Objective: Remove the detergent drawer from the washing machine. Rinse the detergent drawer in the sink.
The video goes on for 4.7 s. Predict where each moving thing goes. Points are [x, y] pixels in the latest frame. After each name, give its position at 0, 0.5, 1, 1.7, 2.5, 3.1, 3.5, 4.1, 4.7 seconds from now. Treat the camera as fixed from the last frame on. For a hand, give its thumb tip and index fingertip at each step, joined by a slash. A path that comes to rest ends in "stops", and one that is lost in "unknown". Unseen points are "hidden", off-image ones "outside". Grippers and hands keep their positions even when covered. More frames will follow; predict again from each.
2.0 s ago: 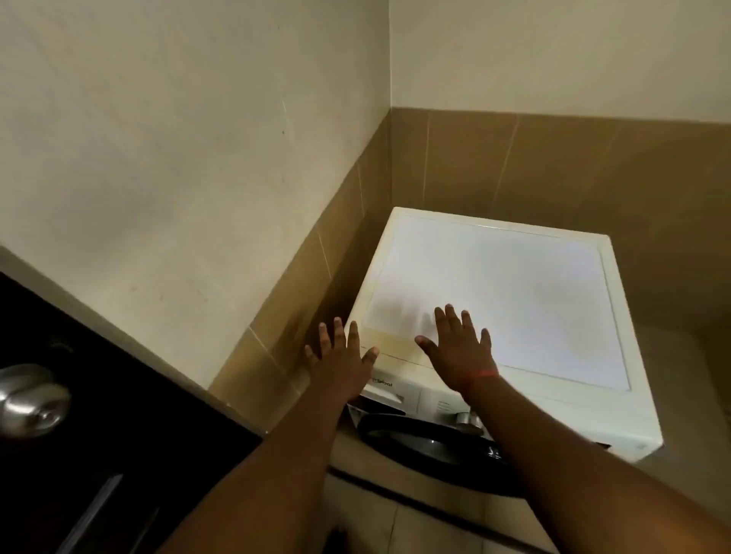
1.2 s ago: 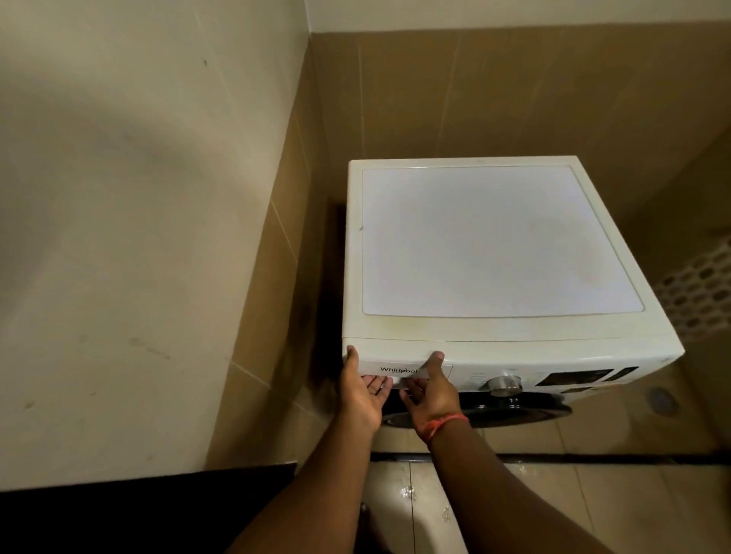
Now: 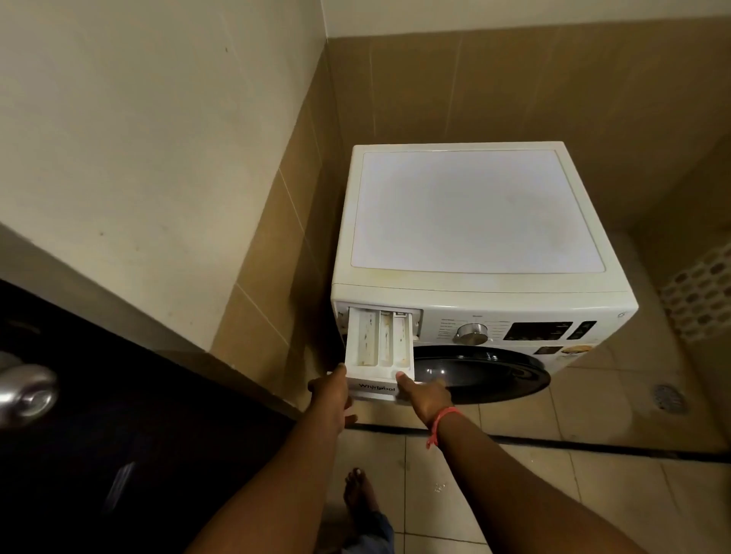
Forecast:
white detergent drawer: [378, 350] [371, 347] [371, 347] [371, 362] [519, 443] outside outside outside outside
left hand: [346, 367]/[333, 380] [357, 340]/[346, 324] [354, 345]/[355, 328] [347, 378]/[350, 352] [474, 445]/[479, 411] outside outside outside outside
right hand: [395, 374]/[431, 378] [373, 343]/[388, 316] [377, 341]/[386, 311] [369, 381]/[385, 340] [561, 478]/[551, 458] outside outside outside outside

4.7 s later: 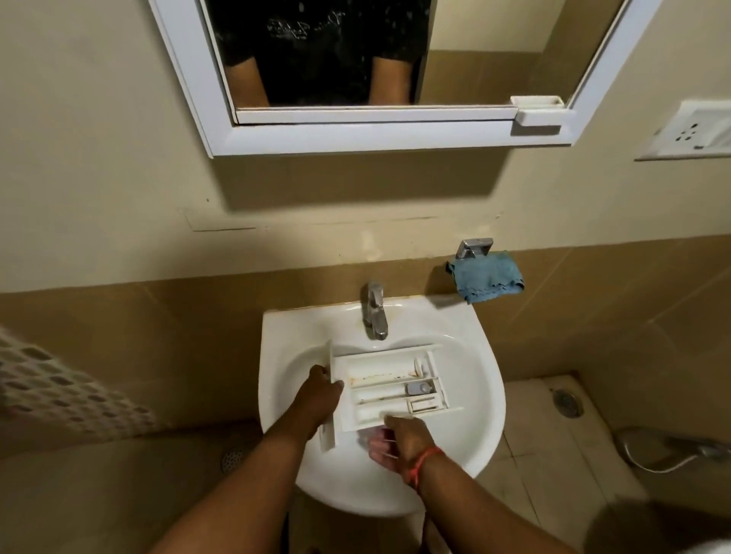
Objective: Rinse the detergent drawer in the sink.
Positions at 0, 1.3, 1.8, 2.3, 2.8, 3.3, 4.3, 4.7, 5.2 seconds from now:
left hand: [341, 380]/[329, 372] [359, 368]/[345, 367] [354, 369]/[336, 358] [354, 372]/[334, 354] [353, 370]/[329, 350] [358, 369]/[327, 348] [358, 370]/[328, 347] [354, 370]/[324, 352] [352, 370]/[323, 353]
right hand: [385, 425]/[380, 426] [396, 338]/[392, 344] [363, 397]/[352, 376] [388, 403]/[392, 396] [395, 375]/[388, 379] [420, 384]/[432, 359] [379, 354]/[371, 345] [371, 404]/[354, 381] [383, 377]/[393, 383]

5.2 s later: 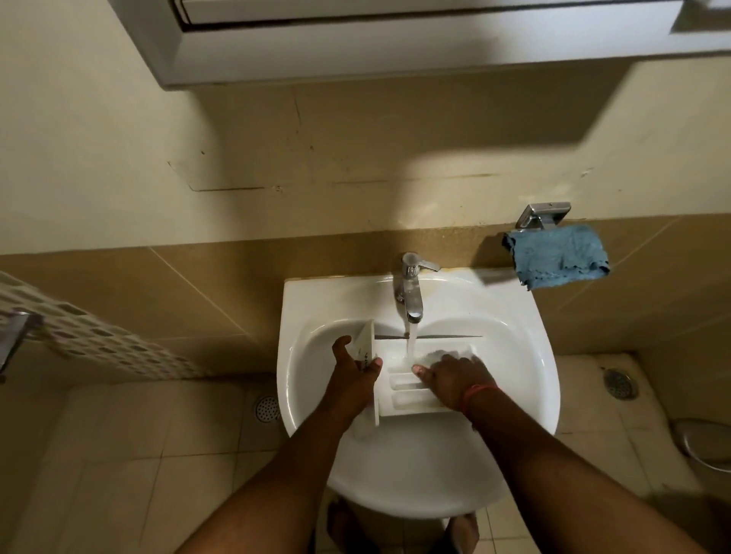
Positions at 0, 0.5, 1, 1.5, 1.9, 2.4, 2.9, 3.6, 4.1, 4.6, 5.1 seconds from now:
right hand: [416, 366]/[427, 369] [419, 377]/[430, 368] [423, 338]/[414, 331] [462, 368]/[469, 333] [430, 338]/[419, 328] [422, 384]/[435, 385] [428, 345]/[426, 359] [388, 396]/[391, 377] [406, 334]/[399, 332] [408, 398]/[415, 383] [425, 335]/[419, 335]

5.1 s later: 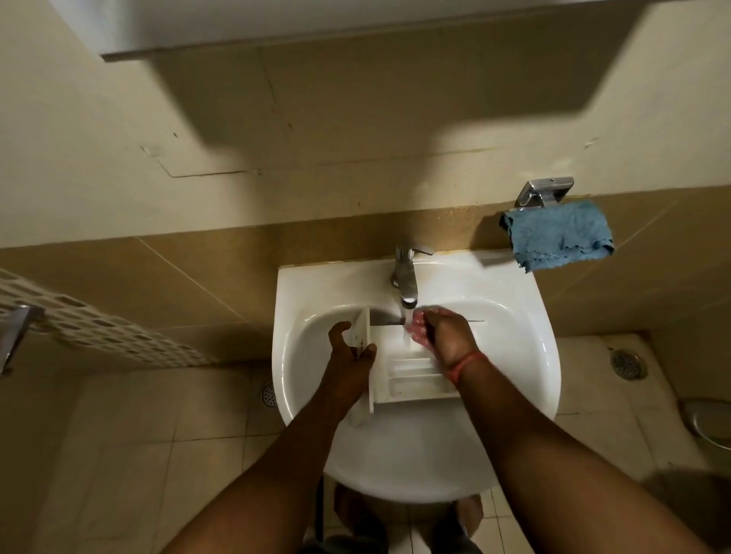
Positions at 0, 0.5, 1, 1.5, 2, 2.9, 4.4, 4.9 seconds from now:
white detergent drawer: [416, 364] [416, 363] [416, 364] [417, 362] [416, 365] [425, 353] [407, 365] [402, 393]
left hand: [374, 345]/[347, 320] [373, 346]/[346, 320] [377, 346]/[350, 318] [376, 345]/[348, 319] [374, 349]/[350, 325] [365, 378]/[359, 349] [354, 369]/[331, 380] [342, 358]/[344, 361]
right hand: [421, 320]/[414, 320] [400, 393]/[422, 369] [426, 332]/[419, 334] [428, 353]/[444, 348] [462, 363]/[475, 348] [501, 329]/[485, 301] [432, 380]/[422, 367] [439, 368]/[421, 371]

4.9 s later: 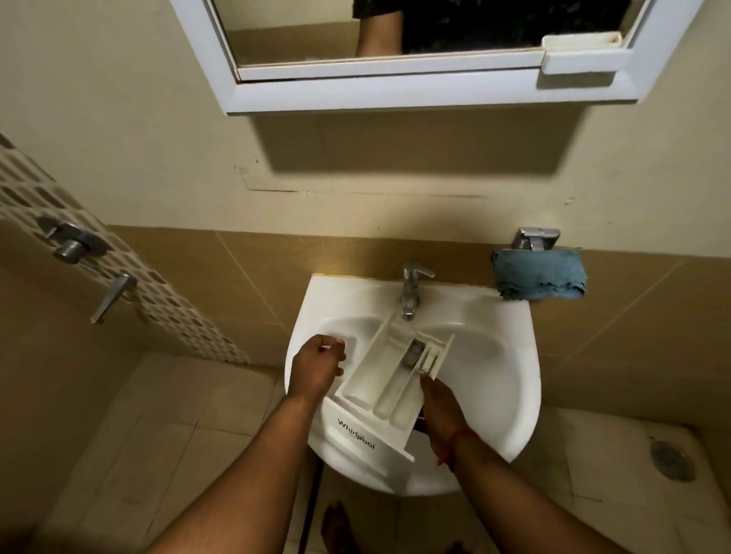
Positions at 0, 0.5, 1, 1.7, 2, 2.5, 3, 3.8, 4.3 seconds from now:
white detergent drawer: [386, 388] [393, 363] [393, 354] [390, 350] [393, 351] [394, 351] [396, 354] [395, 389] [427, 394]
left hand: [340, 342]/[341, 346] [364, 371]/[365, 361] [372, 367]/[375, 347] [373, 362]/[372, 334] [374, 363]/[373, 336] [374, 363]/[371, 336] [369, 365]/[368, 339] [373, 392]/[366, 386] [397, 381]/[399, 393]
right hand: [421, 373]/[407, 375] [426, 343]/[418, 345] [395, 382]/[404, 356] [382, 362]/[407, 326] [395, 350]/[407, 325] [391, 365]/[407, 323] [428, 374]/[436, 358] [434, 385]/[437, 389] [458, 364]/[459, 364]

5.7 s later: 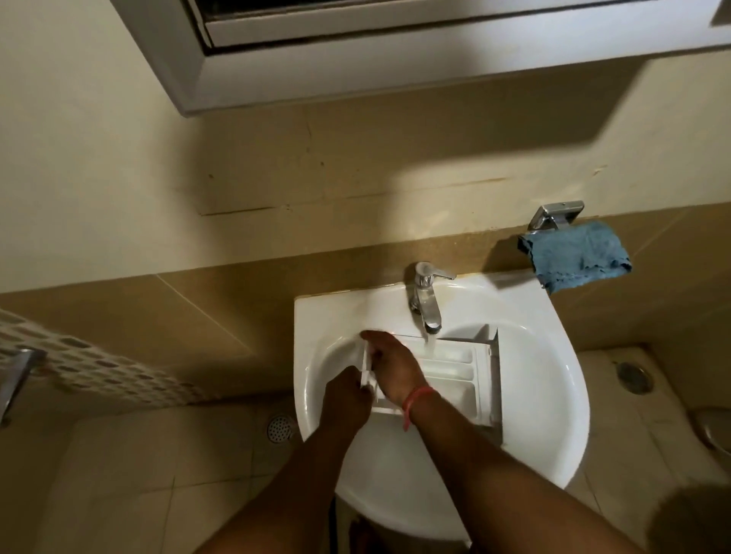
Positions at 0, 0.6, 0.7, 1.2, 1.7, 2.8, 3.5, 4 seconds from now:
white detergent drawer: [436, 379] [410, 381] [414, 381] [416, 386] [422, 382] [403, 385] [407, 380] [401, 383]
left hand: [365, 386]/[365, 391] [352, 381]/[349, 377] [350, 381]/[349, 378] [364, 397]/[361, 396] [360, 390]/[358, 390] [342, 390]/[342, 390] [339, 383]/[339, 385] [336, 386]/[336, 389]
right hand: [375, 358]/[365, 340] [416, 376]/[412, 353] [430, 373]/[431, 354] [414, 335]/[407, 333] [434, 366]/[453, 352] [441, 341]/[432, 339] [441, 437]/[445, 405] [432, 356]/[421, 347]

